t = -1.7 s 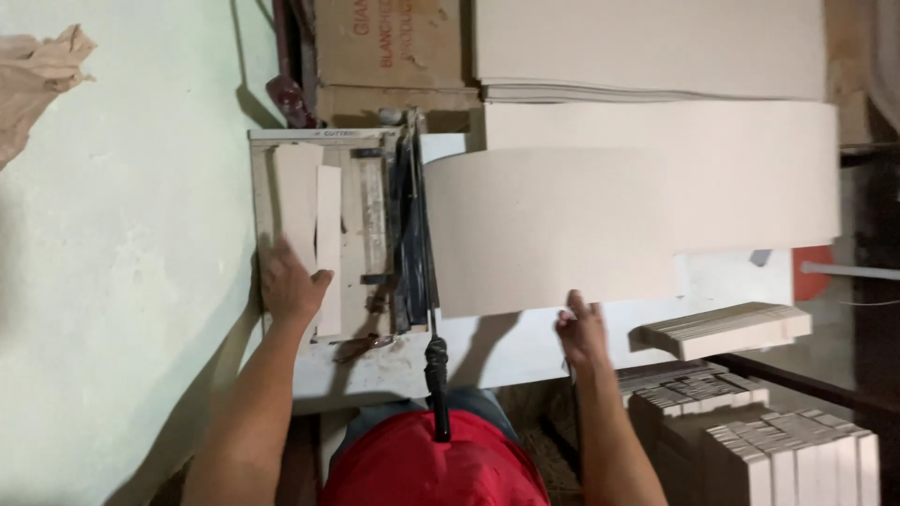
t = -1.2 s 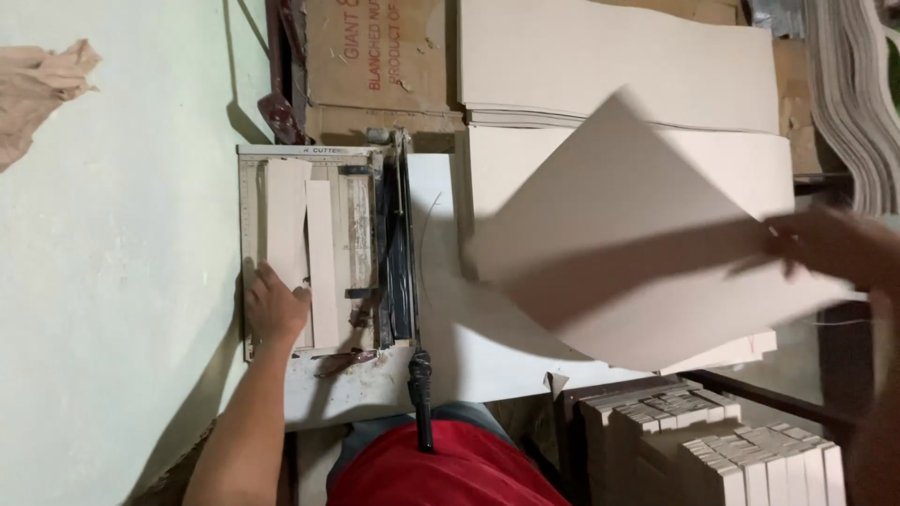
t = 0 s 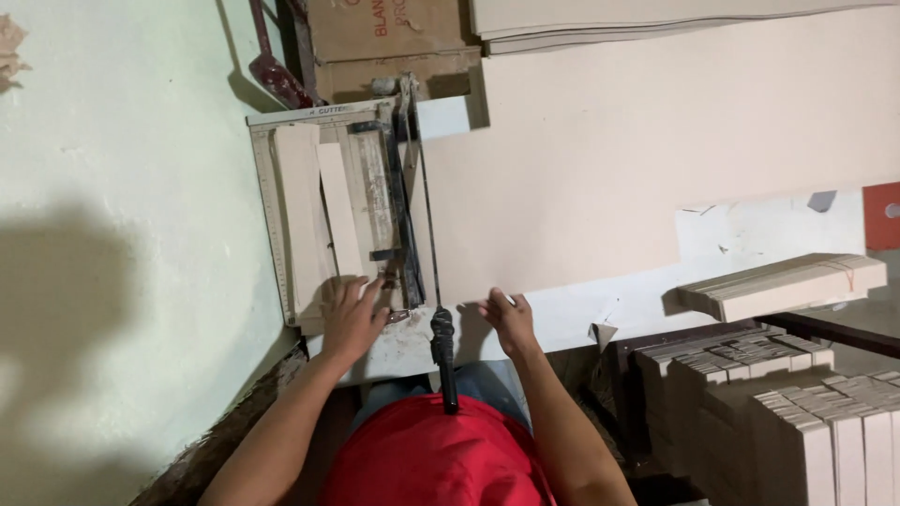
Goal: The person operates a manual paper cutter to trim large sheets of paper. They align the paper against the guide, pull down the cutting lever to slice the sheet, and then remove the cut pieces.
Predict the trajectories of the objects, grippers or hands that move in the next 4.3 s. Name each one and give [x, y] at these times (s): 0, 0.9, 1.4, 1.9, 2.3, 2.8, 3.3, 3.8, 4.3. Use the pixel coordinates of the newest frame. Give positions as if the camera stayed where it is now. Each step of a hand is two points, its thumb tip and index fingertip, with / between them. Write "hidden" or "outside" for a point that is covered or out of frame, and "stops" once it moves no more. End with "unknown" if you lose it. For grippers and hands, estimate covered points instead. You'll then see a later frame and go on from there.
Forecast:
large beige paper sheet: [546, 208] [522, 181] [528, 182] [528, 182] [546, 189] [551, 195] [520, 186] [523, 185] [529, 186]
black-handled cutter lever: [437, 281] [437, 281] [433, 256] [437, 283] [437, 283] [437, 283] [437, 283] [432, 267] [435, 262]
beige paper strip: hidden hidden [419, 200] [407, 224] [313, 220] [303, 211] stops
left hand: [387, 309]/[380, 279] [417, 261]/[406, 213] [413, 259]/[409, 200] [421, 282]/[415, 291] [333, 259]/[337, 261] [342, 258]/[350, 245] [421, 265]/[412, 213] stops
right hand: [493, 287]/[497, 293] [414, 323]/[444, 288] [430, 346]/[448, 306] [456, 271]/[451, 265] [425, 275]/[431, 261] [535, 266]/[533, 278] [496, 265]/[494, 277] [417, 349]/[443, 305] [438, 343]/[449, 302]

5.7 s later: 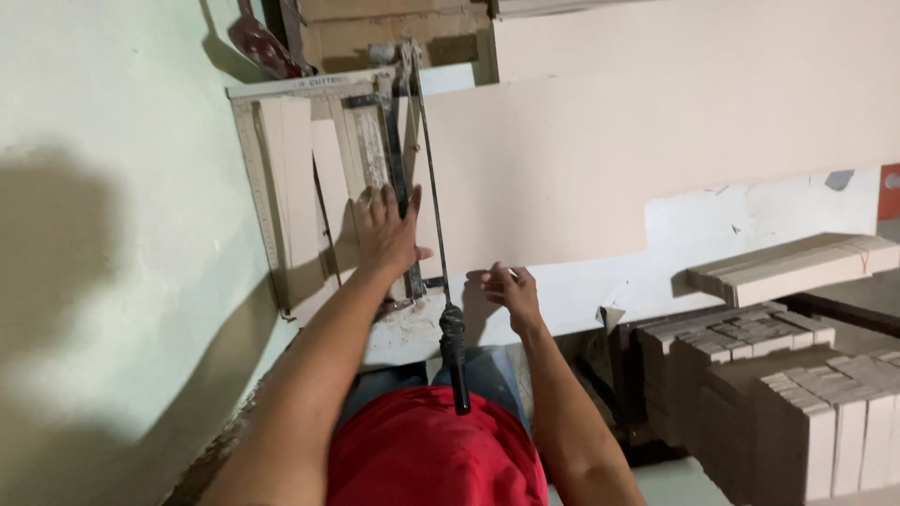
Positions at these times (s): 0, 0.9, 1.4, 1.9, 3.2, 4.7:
large beige paper sheet: [527, 176] [538, 165] [540, 169] [516, 172] [524, 168] [509, 171]
beige paper strip: hidden [421, 180] [299, 198] [292, 196] [292, 196] hidden
beige paper strip: hidden hidden hidden hidden [423, 179] [289, 192]
left hand: [428, 250]/[414, 190] [434, 250]/[443, 222] [322, 267]/[326, 260] [414, 258]/[410, 208] [428, 252]/[441, 227] [430, 246]/[412, 184]
right hand: [496, 259]/[493, 268] [443, 342]/[471, 297] [532, 249]/[536, 259] [496, 259]/[492, 265] [436, 339]/[465, 295] [486, 259]/[480, 274]

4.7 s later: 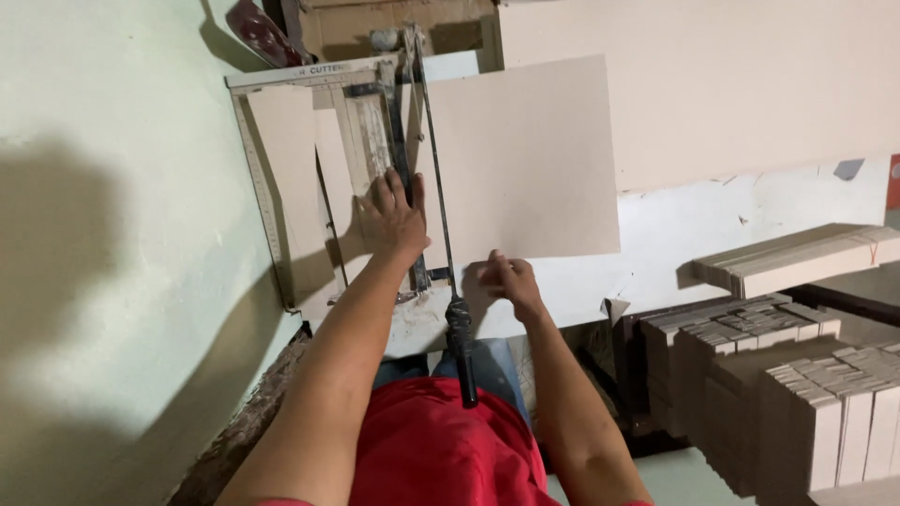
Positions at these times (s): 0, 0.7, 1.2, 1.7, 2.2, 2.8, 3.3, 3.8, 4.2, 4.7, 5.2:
large beige paper sheet: [513, 164] [516, 162] [524, 167] [501, 189] [497, 167] [510, 164] [510, 164] [490, 179] [485, 166] [497, 165] [497, 165]
black-handled cutter lever: [450, 267] [449, 252] [452, 265] [452, 265] [452, 265] [449, 247] [453, 260] [453, 260] [453, 260] [446, 243] [453, 263]
beige paper strip: hidden [424, 172] [334, 200] [293, 179] [293, 186] [293, 186] hidden hidden hidden hidden hidden
beige paper strip: hidden hidden hidden hidden hidden [424, 173] [372, 191] [304, 188] [295, 183] [295, 183] hidden
beige paper strip: hidden hidden hidden hidden hidden hidden hidden hidden hidden [421, 172] [387, 197]
left hand: [434, 240]/[416, 178] [420, 237]/[427, 179] [364, 261]/[360, 269] [322, 212]/[285, 167] [426, 237]/[415, 180] [427, 240]/[415, 179] [371, 231]/[367, 236] [367, 244]/[374, 225] [427, 245]/[406, 206] [426, 248]/[414, 184] [412, 276]/[407, 280]
right hand: [490, 253]/[484, 268] [444, 336]/[467, 290] [513, 259]/[518, 264] [504, 273]/[508, 284] [492, 253]/[488, 268] [455, 332]/[466, 284] [510, 261]/[520, 262] [499, 261]/[497, 269] [480, 262]/[477, 279] [456, 324]/[466, 283] [497, 268]/[498, 274]

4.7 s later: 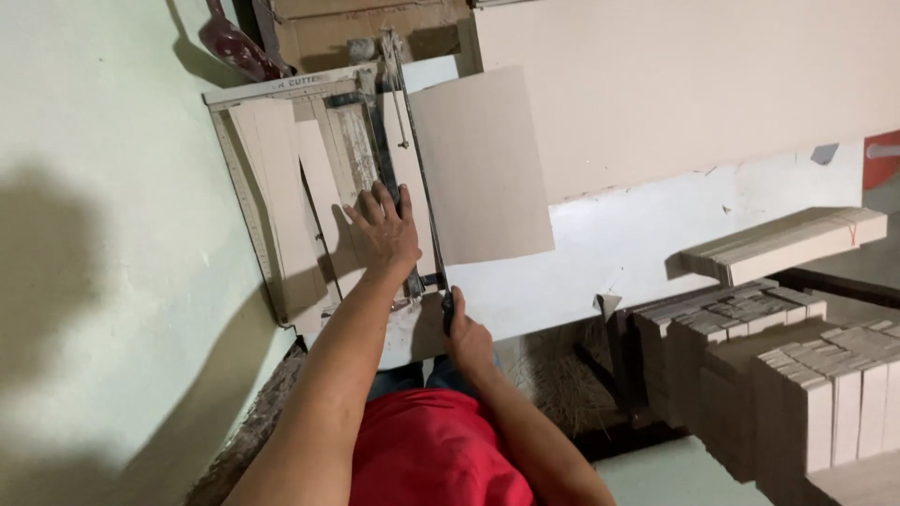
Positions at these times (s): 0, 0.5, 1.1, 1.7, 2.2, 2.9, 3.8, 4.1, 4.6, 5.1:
large beige paper sheet: [482, 169] [482, 169] [461, 189] [459, 174] [467, 170] [480, 196] [442, 170] [458, 172] stops
black-handled cutter lever: [437, 250] [445, 269] [445, 269] [439, 258] [440, 269] [446, 266] [439, 256] [440, 251] [445, 267] [446, 270]
beige paper strip: [409, 180] [376, 207] [284, 201] [284, 201] [284, 201] hidden hidden hidden hidden hidden
beige paper strip: hidden hidden hidden hidden [406, 179] [291, 205] [288, 198] [288, 198] hidden hidden
beige paper strip: hidden hidden hidden hidden hidden hidden hidden [412, 176] [411, 179] [285, 198]
left hand: [418, 255]/[403, 192] [405, 284]/[400, 289] [400, 250]/[396, 203] [419, 250]/[399, 195] [416, 253]/[439, 209] [315, 275]/[325, 260] [417, 247]/[401, 188] [420, 245]/[404, 184] [413, 262]/[446, 219] [331, 283]/[340, 287]
right hand: [451, 330]/[459, 288] [489, 273]/[490, 278] [475, 267]/[472, 278] [424, 351]/[452, 295] [440, 338]/[460, 295] [512, 274]/[510, 277] [433, 349]/[455, 296] [455, 333]/[459, 287] [444, 328]/[460, 286] [497, 227]/[499, 215]

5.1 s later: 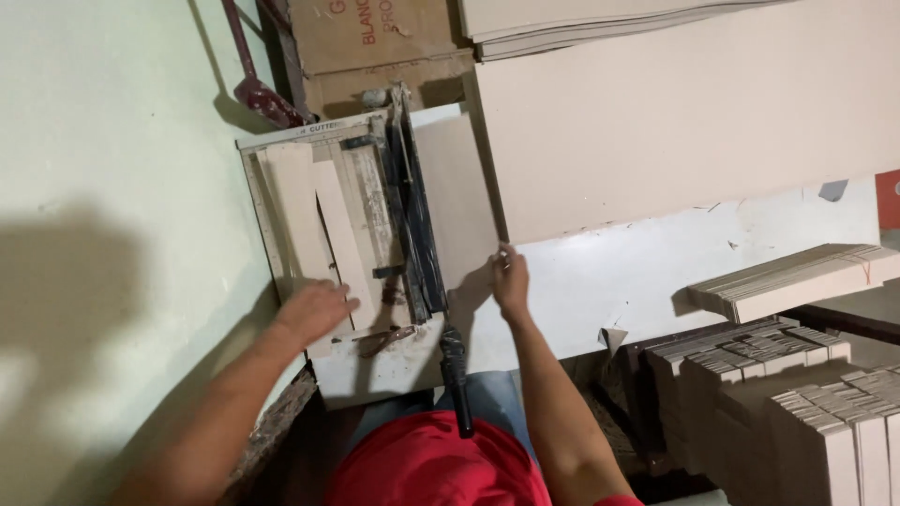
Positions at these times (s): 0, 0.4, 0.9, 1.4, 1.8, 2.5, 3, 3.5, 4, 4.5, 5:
large beige paper sheet: [457, 201] [447, 233] [441, 216] [441, 211] [445, 214] [454, 212] [457, 212] [472, 229] [427, 214] [429, 212] [447, 211]
black-handled cutter lever: [443, 297] [443, 297] [443, 297] [443, 297] [444, 288] [449, 299] [449, 299] [449, 299] [449, 299] [444, 286] [445, 274]
beige paper strip: [301, 229] [283, 249] [298, 229] [301, 228] [301, 228] hidden hidden hidden hidden hidden hidden
beige paper strip: hidden hidden hidden hidden hidden [376, 229] [298, 241] stops
left hand: [338, 309]/[346, 312] [331, 272]/[305, 273] [330, 262]/[293, 226] [427, 273]/[411, 218] [425, 278]/[412, 213] [415, 317]/[411, 311] [336, 298]/[334, 286] [346, 264]/[313, 219] [429, 276]/[416, 218] stops
right hand: [498, 258]/[501, 247] [487, 284]/[487, 272] [480, 268]/[484, 256] [480, 274]/[485, 258] [443, 362]/[457, 323] [461, 283]/[491, 259] [459, 287]/[491, 245] [495, 282]/[495, 270] [458, 259]/[460, 248] [422, 379]/[462, 320] [457, 359]/[464, 317]

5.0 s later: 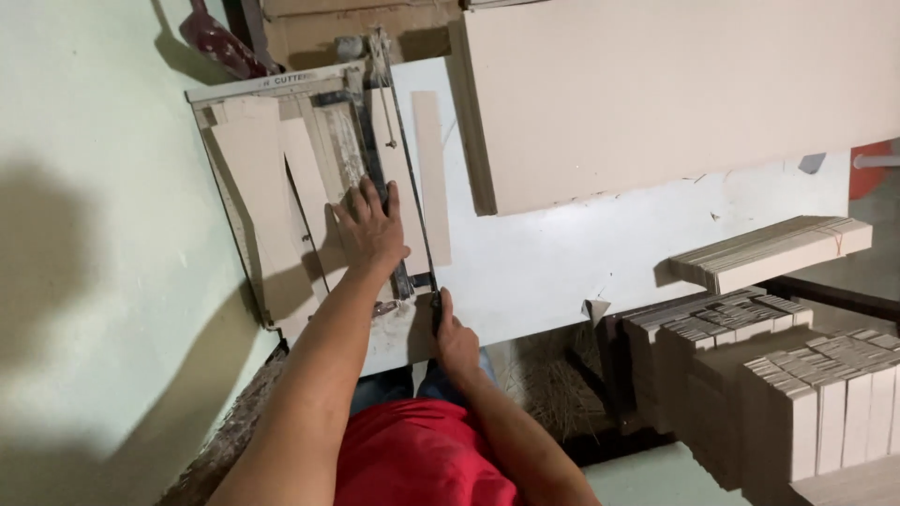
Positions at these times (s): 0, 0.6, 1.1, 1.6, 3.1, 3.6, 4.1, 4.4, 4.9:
large beige paper sheet: [430, 179] [439, 175] [446, 173] [405, 188] [404, 185] [387, 215] [252, 225] [276, 201] [271, 192]
black-handled cutter lever: [427, 246] [433, 271] [433, 271] [433, 271] [431, 260] [439, 263] stops
beige paper strip: [399, 180] [351, 213] [260, 216] [271, 209] [273, 213] [273, 213] hidden hidden hidden
left hand: [409, 251]/[392, 185] [389, 295]/[388, 299] [313, 266]/[308, 242] [300, 230]/[261, 183] [407, 249]/[396, 186] [405, 277]/[407, 275] [202, 197]/[189, 173] [298, 215]/[219, 208] [300, 236]/[247, 220]
right hand: [441, 334]/[448, 291] [447, 243]/[464, 237] [454, 230]/[466, 218] [432, 233]/[426, 218] [429, 362]/[457, 304] [486, 359]/[493, 319] [541, 357]/[547, 334] [571, 387]/[577, 374] [547, 406]/[551, 392]

